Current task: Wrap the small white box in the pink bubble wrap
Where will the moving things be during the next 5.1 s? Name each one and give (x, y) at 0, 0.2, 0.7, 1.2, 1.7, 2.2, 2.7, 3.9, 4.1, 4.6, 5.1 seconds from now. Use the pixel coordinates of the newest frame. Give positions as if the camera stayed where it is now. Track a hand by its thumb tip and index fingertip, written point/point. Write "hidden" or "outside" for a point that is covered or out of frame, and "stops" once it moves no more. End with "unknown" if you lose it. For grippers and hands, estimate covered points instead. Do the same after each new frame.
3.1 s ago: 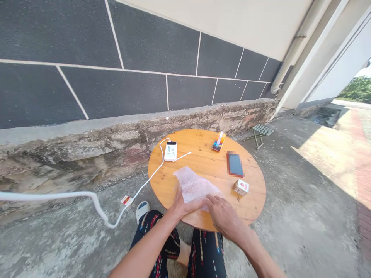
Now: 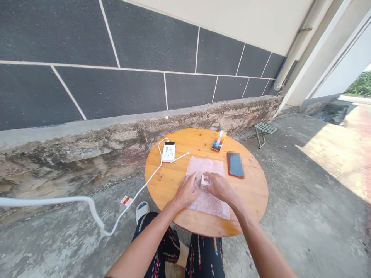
small white box with red logo: (206, 181) (206, 180) (205, 180) (207, 182) (207, 182) (206, 193) stops
left hand: (196, 190)/(198, 172) (196, 190)/(198, 173) (196, 191)/(200, 174) (194, 192)/(202, 179) (198, 205)/(204, 198) (200, 194)/(203, 193) (201, 188)/(201, 188) (188, 198)/(185, 198) (194, 190)/(190, 193) (197, 192)/(196, 193) (201, 189)/(200, 190)
right hand: (210, 187)/(204, 174) (210, 186)/(204, 174) (210, 186)/(204, 174) (214, 200)/(210, 192) (220, 206)/(215, 207) (222, 196)/(217, 194) (219, 190)/(217, 184) (211, 196)/(206, 194) (211, 196)/(207, 194) (212, 195)/(207, 195) (210, 194)/(203, 192)

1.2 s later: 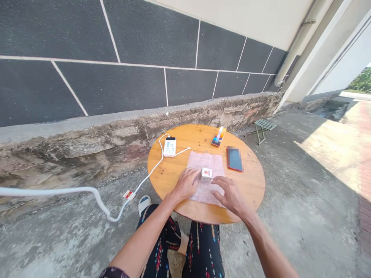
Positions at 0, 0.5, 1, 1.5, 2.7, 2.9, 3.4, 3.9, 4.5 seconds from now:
small white box with red logo: (206, 175) (206, 175) (206, 184) (206, 184) stops
left hand: (195, 184)/(202, 172) (198, 195)/(204, 189) (200, 185)/(204, 185) (201, 180)/(202, 180) (189, 189)/(186, 189) (195, 182)/(191, 185) (197, 184)/(197, 185) (202, 181)/(200, 182) (198, 183)/(196, 184)
right hand: (214, 191)/(210, 183) (219, 196)/(215, 197) (221, 187)/(217, 185) (219, 182)/(217, 177) (210, 187)/(207, 185) (211, 187)/(207, 186) (212, 186)/(207, 186) (210, 185)/(203, 184) (210, 184)/(204, 184)

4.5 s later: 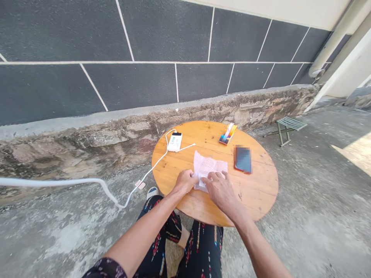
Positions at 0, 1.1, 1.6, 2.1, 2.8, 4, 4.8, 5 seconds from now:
left hand: (197, 180)/(195, 180) (199, 186)/(206, 181) (203, 184)/(209, 186) (204, 186)/(206, 190) (203, 187)/(206, 191) (203, 185)/(208, 186) (199, 185)/(204, 187) (203, 183)/(205, 181)
right hand: (208, 182)/(203, 181) (210, 187)/(206, 174) (211, 186)/(207, 169) (229, 182)/(229, 175) (219, 185)/(226, 174) (212, 183)/(213, 169) (209, 187)/(208, 169) (209, 187)/(208, 167)

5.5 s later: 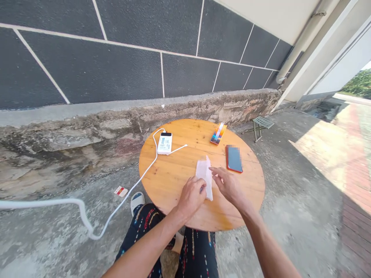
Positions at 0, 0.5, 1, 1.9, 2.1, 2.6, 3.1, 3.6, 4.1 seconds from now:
pink bubble wrap sheet: (204, 177) (203, 175) (203, 176) (206, 177) (206, 177) (203, 184) (202, 186) (201, 187) (201, 183)
left hand: (202, 188)/(206, 190) (202, 188)/(207, 188) (204, 189)/(209, 189) (202, 189)/(208, 189) (202, 189)/(207, 189) (198, 190)/(203, 186) (192, 187)/(203, 185) (191, 191)/(200, 188) (192, 191)/(200, 184)
right hand: (215, 176)/(207, 169) (206, 173)/(202, 176) (208, 176)/(200, 174) (208, 198)/(206, 182) (209, 195)/(203, 185) (207, 203)/(202, 190) (206, 202)/(202, 189) (205, 194)/(201, 190) (202, 182)/(202, 183)

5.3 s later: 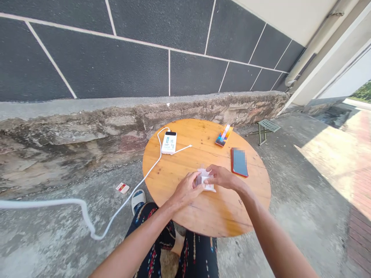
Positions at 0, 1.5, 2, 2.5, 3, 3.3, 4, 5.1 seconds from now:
pink bubble wrap sheet: (206, 181) (200, 195) (200, 196) (198, 194) (196, 192) (201, 194) (201, 192) (200, 187)
small white box with red logo: (206, 181) (201, 196) (200, 195) (198, 193) (197, 191) (201, 193) (201, 191) (202, 186)
left hand: (202, 185)/(202, 173) (199, 205)/(203, 191) (197, 202)/(203, 188) (197, 201)/(197, 186) (200, 198)/(197, 182) (199, 200)/(197, 183) (199, 197)/(198, 178) (194, 194)/(195, 171)
right hand: (205, 182)/(205, 174) (199, 177)/(199, 175) (202, 179)/(199, 174) (204, 185)/(200, 178) (207, 198)/(196, 190) (221, 207)/(211, 194) (202, 199)/(205, 178) (201, 195)/(207, 177)

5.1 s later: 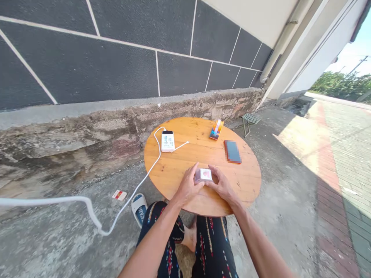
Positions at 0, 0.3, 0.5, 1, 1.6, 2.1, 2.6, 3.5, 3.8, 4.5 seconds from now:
left hand: (200, 183)/(198, 163) (197, 183)/(196, 163) (197, 182)/(198, 164) (189, 178)/(189, 163) (195, 189)/(198, 175) (196, 193)/(200, 180) (196, 166)/(199, 162) (196, 168)/(201, 164) (189, 172)/(190, 164) (196, 182)/(197, 171)
right hand: (206, 183)/(209, 166) (205, 185)/(209, 164) (204, 183)/(208, 165) (208, 192)/(216, 169) (210, 203)/(213, 182) (208, 198)/(209, 184) (218, 171)/(213, 160) (212, 173)/(209, 163) (229, 182)/(224, 169) (223, 188)/(221, 176)

